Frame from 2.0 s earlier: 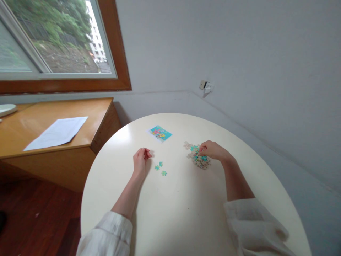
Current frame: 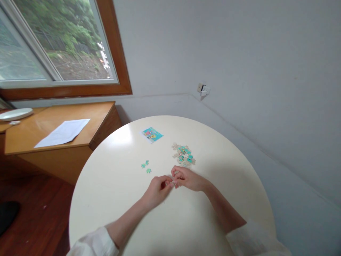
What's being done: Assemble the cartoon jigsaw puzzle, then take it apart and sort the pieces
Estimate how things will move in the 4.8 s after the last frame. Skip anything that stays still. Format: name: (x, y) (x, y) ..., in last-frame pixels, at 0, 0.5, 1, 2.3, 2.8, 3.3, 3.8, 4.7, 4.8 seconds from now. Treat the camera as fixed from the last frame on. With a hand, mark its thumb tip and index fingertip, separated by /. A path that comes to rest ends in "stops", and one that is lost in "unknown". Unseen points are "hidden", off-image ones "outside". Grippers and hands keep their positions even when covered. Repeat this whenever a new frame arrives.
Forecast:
dark multicolored puzzle piece: (173, 183) (165, 174) (160, 171) hidden hidden (164, 188) hidden hidden hidden
left hand: (174, 183)/(175, 188) (167, 176)/(166, 173) (163, 171)/(161, 169) (170, 188)/(170, 190) (171, 192)/(172, 196) (171, 193)/(170, 195) stops
right hand: (172, 184)/(174, 178) (171, 174)/(174, 172) (184, 161)/(183, 155) (185, 161)/(183, 158) (185, 161)/(183, 158) (185, 161)/(182, 157) (185, 161)/(183, 158) (183, 159)/(181, 158) (183, 159)/(180, 158)

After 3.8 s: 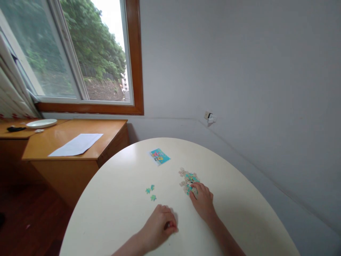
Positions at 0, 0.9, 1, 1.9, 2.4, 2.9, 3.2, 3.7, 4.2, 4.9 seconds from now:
teal and dark blue puzzle piece: hidden (191, 187) (191, 188) (170, 204) (167, 201) (170, 203) (174, 205) (172, 222) (174, 229) (174, 229)
teal green puzzle piece: hidden hidden hidden (181, 204) (182, 205) (183, 205) (187, 206) (184, 214) (189, 202) (184, 202)
left hand: (178, 231)/(177, 233) (177, 229)/(176, 232) (177, 228)/(175, 232) (174, 203)/(173, 205) (171, 198)/(168, 204) (173, 201)/(170, 209) (168, 200)/(167, 206) (168, 201)/(165, 209) (169, 210)/(170, 216) (170, 216)/(178, 212)
right hand: (193, 191)/(190, 186) (192, 188)/(189, 186) (191, 188)/(188, 186) (171, 203)/(168, 200) (176, 200)/(174, 201) (173, 201)/(172, 208) (176, 204)/(179, 212) (175, 219)/(179, 227) (177, 199)/(181, 205) (183, 191)/(174, 192)

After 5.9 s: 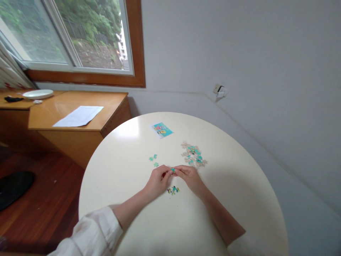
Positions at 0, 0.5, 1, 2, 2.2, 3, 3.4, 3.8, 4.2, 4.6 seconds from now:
teal green puzzle piece: (173, 170) (174, 171) (174, 175) (171, 181) stops
pale green puzzle piece: hidden hidden hidden hidden hidden hidden (191, 162) (181, 165) (175, 167) (171, 169)
left hand: (171, 171)/(174, 176) (171, 171)/(171, 179) (170, 169)/(166, 177) (169, 168)/(165, 177) (169, 168)/(165, 177) (168, 169)/(164, 177) (168, 169)/(164, 178) (169, 168)/(168, 174) (170, 169)/(171, 164) (172, 171)/(172, 165)
right hand: (174, 171)/(170, 171) (173, 172)/(172, 171) (173, 174)/(172, 173) (170, 181)/(171, 180) (172, 174)/(173, 175) (191, 162)/(190, 159) (192, 161)/(190, 161) (183, 164)/(180, 166) (176, 170)/(174, 164) (172, 175)/(171, 166)

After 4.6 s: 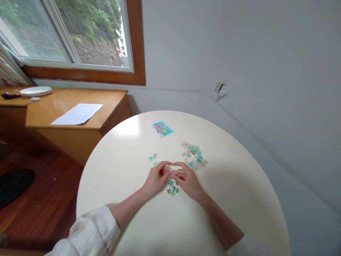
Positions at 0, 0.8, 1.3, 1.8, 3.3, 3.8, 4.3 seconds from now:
pale green puzzle piece: (170, 169) (147, 154) hidden hidden hidden hidden hidden
yellow and purple puzzle piece: hidden hidden hidden hidden (185, 164) (182, 169) (177, 181)
left hand: (172, 172)/(172, 166) (146, 152)/(148, 152) (147, 154)/(147, 156) (145, 152)/(145, 155) (158, 158)/(158, 161) stops
right hand: (172, 176)/(172, 166) (178, 169)/(178, 164) (183, 166)/(181, 162) (190, 164)/(187, 159) (189, 161)/(187, 166) (184, 163)/(184, 170) (176, 174)/(179, 181)

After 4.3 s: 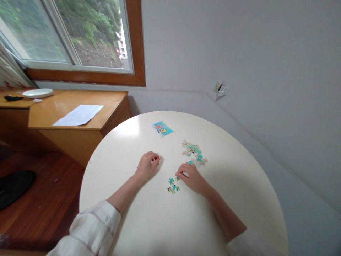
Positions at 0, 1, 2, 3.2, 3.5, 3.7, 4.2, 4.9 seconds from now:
turquoise puzzle piece: hidden hidden (191, 162) (173, 169) (173, 170) (166, 161) (149, 153) hidden
left hand: (159, 158)/(159, 162) (158, 158)/(158, 162) (158, 158)/(158, 163) (173, 170)/(173, 172) (175, 172)/(174, 173) (166, 162)/(165, 164) (148, 151)/(148, 155) (140, 150)/(140, 154)
right hand: (176, 172)/(179, 179) (175, 175)/(181, 180) (190, 163)/(192, 162) (173, 172)/(171, 167) (173, 173)/(170, 168) (179, 168)/(176, 163) (194, 161)/(192, 158) (194, 161)/(192, 159)

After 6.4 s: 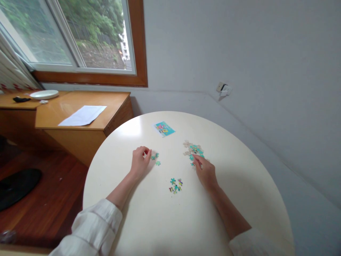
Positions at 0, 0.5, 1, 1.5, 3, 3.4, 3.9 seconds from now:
turquoise puzzle piece: (193, 157) (177, 166) (174, 170) (157, 155) (145, 158) (144, 160) hidden
left hand: (150, 151)/(149, 155) (168, 164)/(169, 165) (171, 169)/(170, 175) (157, 155)/(154, 162) (145, 155)/(142, 163) stops
right hand: (195, 159)/(191, 156) (180, 167)/(179, 162) (178, 170)/(176, 166) (181, 167)/(179, 165) (181, 167)/(179, 168) stops

